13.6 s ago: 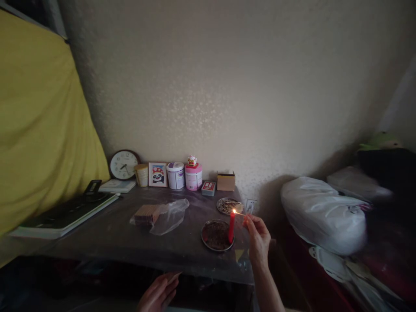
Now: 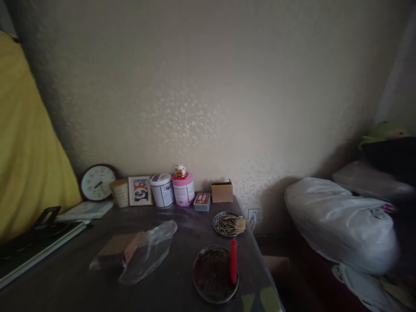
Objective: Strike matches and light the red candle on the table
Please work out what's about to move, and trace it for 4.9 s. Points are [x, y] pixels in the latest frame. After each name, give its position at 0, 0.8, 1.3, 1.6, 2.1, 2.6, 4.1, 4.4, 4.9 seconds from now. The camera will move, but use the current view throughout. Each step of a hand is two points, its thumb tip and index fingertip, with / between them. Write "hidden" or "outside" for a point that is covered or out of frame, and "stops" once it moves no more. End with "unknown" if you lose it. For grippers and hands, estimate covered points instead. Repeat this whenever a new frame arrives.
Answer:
right hand: [249, 271]/[247, 296] outside unknown

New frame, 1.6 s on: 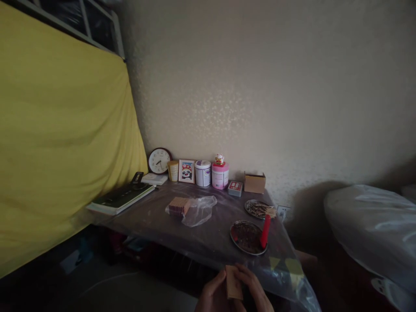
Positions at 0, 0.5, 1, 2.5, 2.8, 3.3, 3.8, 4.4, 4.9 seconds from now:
small brown matchbox: [233, 283] [233, 280] [233, 278] [237, 295] [239, 299] [238, 301] [236, 302] stops
left hand: [224, 270]/[233, 270] [225, 269]/[235, 269] [227, 270]/[240, 270] [231, 280]/[242, 282] [233, 284]/[244, 284] [232, 284]/[242, 285] [232, 286]/[242, 284] [231, 286]/[241, 286] [229, 287]/[240, 282]

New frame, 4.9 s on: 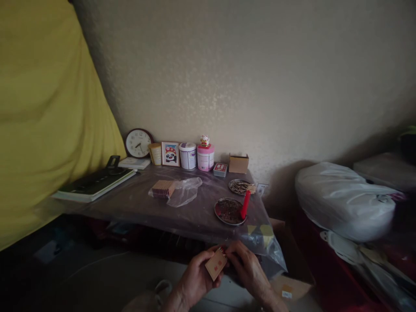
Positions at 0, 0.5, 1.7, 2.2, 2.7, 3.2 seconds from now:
small brown matchbox: [216, 263] [215, 263] [214, 251] [214, 247] stops
left hand: [212, 252]/[222, 247] [211, 251]/[222, 246] [208, 245]/[213, 232] [207, 241]/[211, 231] stops
right hand: [230, 252]/[229, 260] [231, 252]/[227, 255] [231, 251]/[230, 249] [227, 255]/[227, 257] [224, 259]/[225, 262] [224, 261]/[226, 263]

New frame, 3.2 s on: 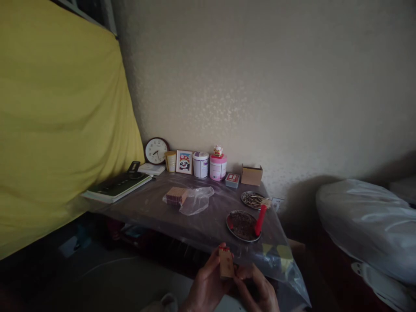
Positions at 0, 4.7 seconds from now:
left hand: [218, 256]/[225, 247] [226, 264]/[229, 257]
right hand: [238, 281]/[239, 284] [246, 270]/[247, 271]

